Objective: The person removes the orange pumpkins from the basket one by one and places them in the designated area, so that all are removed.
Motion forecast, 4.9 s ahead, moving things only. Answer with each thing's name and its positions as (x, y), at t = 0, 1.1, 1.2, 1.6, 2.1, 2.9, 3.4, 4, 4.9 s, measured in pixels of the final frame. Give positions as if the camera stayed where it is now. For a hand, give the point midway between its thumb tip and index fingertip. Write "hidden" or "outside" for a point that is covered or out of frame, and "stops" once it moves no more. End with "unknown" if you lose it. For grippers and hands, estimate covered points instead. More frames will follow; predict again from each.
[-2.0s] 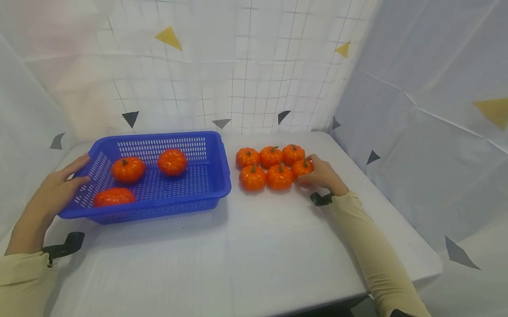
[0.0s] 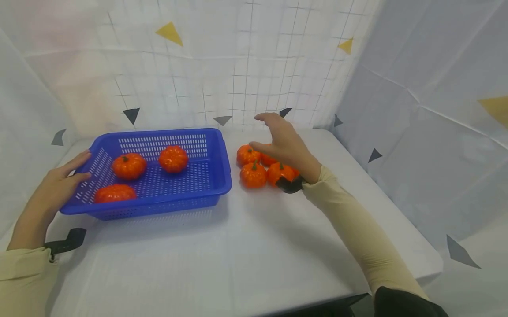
small orange pumpkin: (173, 159) (173, 159) (173, 159) (173, 159) (173, 159) (173, 160) (181, 164) (187, 165) (181, 160)
right hand: (257, 132) (191, 137) (187, 138) (174, 142) (169, 147) (171, 157) (176, 156) (186, 161) (178, 162)

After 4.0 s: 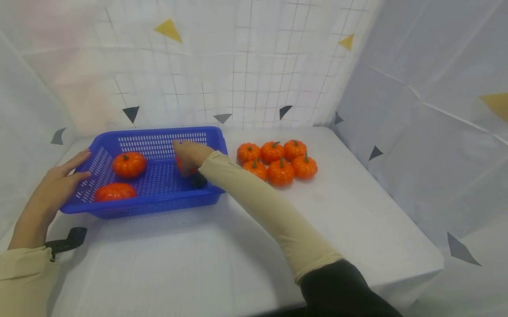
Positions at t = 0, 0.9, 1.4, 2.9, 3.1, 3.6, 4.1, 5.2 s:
small orange pumpkin: (187, 164) (181, 158) (180, 152) (220, 165) (227, 168) (237, 175) (248, 180) (257, 196)
right hand: (186, 160) (178, 161) (181, 152) (222, 165) (228, 169) (237, 175) (248, 180) (261, 196)

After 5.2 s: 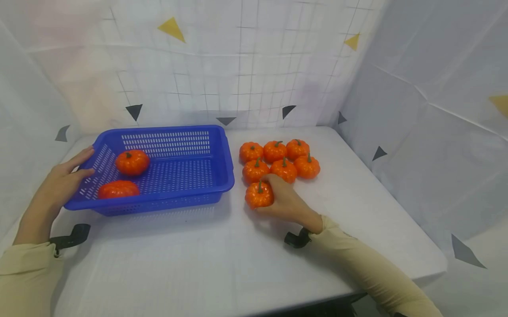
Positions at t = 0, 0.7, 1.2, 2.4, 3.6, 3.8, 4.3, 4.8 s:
right hand: (263, 196) (265, 198) (264, 197) (220, 156) (138, 148) (137, 150) (142, 158) (142, 169)

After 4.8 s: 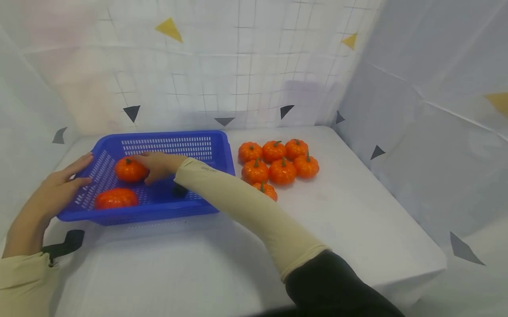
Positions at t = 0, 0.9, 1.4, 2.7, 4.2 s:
small orange pumpkin: (132, 170) (131, 177) (138, 174) (140, 149) (164, 149)
right hand: (141, 171) (138, 178) (141, 174) (141, 150) (163, 148)

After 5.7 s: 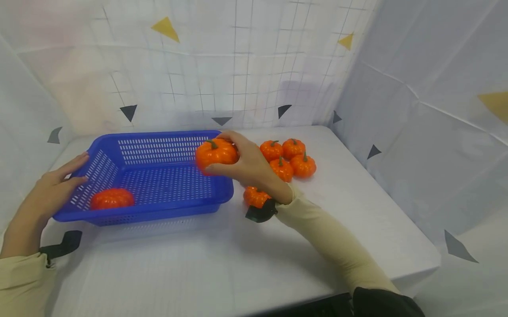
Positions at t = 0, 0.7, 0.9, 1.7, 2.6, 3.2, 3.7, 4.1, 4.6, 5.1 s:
small orange pumpkin: (217, 157) (249, 161) (256, 162) (279, 171) (288, 185) (288, 191) stops
right hand: (216, 152) (248, 157) (256, 159) (280, 169) (292, 184) (292, 191) (291, 189) (293, 175) (257, 163) (212, 161)

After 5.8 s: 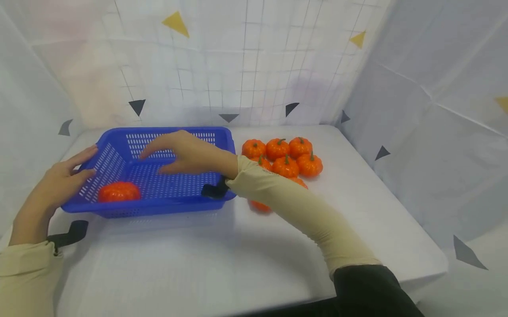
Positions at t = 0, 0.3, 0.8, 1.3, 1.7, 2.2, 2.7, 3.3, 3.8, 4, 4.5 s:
small orange pumpkin: (119, 193) (119, 193) (119, 193) (118, 193) (123, 190) (130, 188) (134, 185) (138, 181) (143, 170) (146, 168) (165, 162)
right hand: (152, 167) (128, 180) (110, 199) (117, 200) (121, 192) (120, 183) unknown

